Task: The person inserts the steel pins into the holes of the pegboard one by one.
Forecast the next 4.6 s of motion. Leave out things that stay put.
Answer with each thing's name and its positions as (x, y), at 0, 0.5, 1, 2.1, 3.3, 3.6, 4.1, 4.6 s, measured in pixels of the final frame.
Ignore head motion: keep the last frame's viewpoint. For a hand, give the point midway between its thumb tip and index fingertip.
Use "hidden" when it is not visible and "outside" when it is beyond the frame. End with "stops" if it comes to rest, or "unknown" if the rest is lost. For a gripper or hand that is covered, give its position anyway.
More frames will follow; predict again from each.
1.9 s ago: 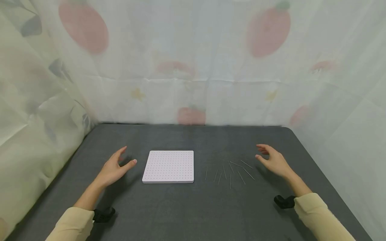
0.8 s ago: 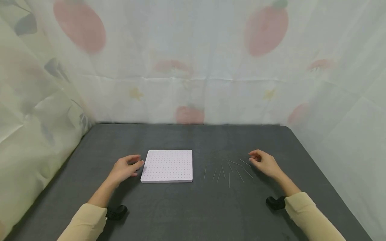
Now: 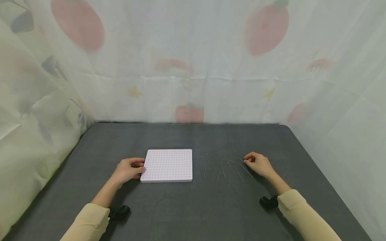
thin steel pin: (243, 161) (243, 160) (243, 161) (241, 157) (206, 145) (196, 145) (183, 149) (175, 151)
right hand: (241, 161) (241, 162) (240, 163) (239, 158) (202, 145) (192, 145) (180, 147) (171, 148)

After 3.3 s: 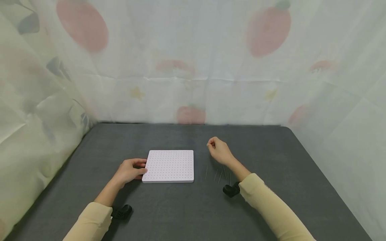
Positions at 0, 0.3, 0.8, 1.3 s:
thin steel pin: (207, 146) (197, 146) (185, 149) (177, 151)
right hand: (204, 145) (194, 145) (181, 148) (173, 149)

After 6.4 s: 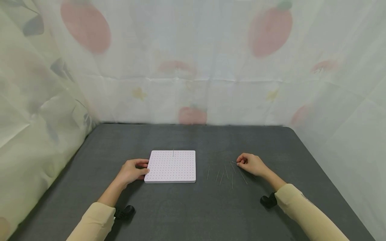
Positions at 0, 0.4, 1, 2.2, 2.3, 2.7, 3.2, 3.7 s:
thin steel pin: (237, 164) (237, 164) (236, 164) (230, 154) (228, 153) (219, 152) (209, 151) (198, 150)
right hand: (234, 164) (234, 165) (234, 165) (227, 154) (225, 154) (216, 152) (206, 151) (195, 150)

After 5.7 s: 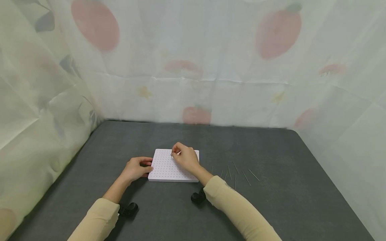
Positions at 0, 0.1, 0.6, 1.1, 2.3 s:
right hand: (169, 154) (169, 154) (168, 155) (167, 155) (196, 149)

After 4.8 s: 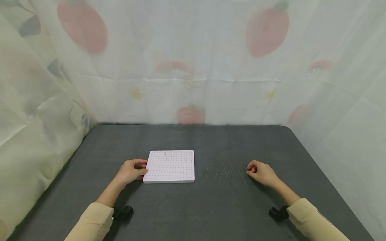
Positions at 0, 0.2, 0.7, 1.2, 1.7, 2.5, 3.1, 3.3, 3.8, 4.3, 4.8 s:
thin steel pin: (247, 171) (247, 171) (247, 172) (247, 171) (245, 164) (224, 154) (208, 154) (202, 154) (191, 155) (181, 155) (174, 156)
right hand: (244, 172) (244, 173) (245, 173) (245, 172) (242, 165) (221, 155) (205, 153) (199, 153) (188, 154) (178, 154) (171, 154)

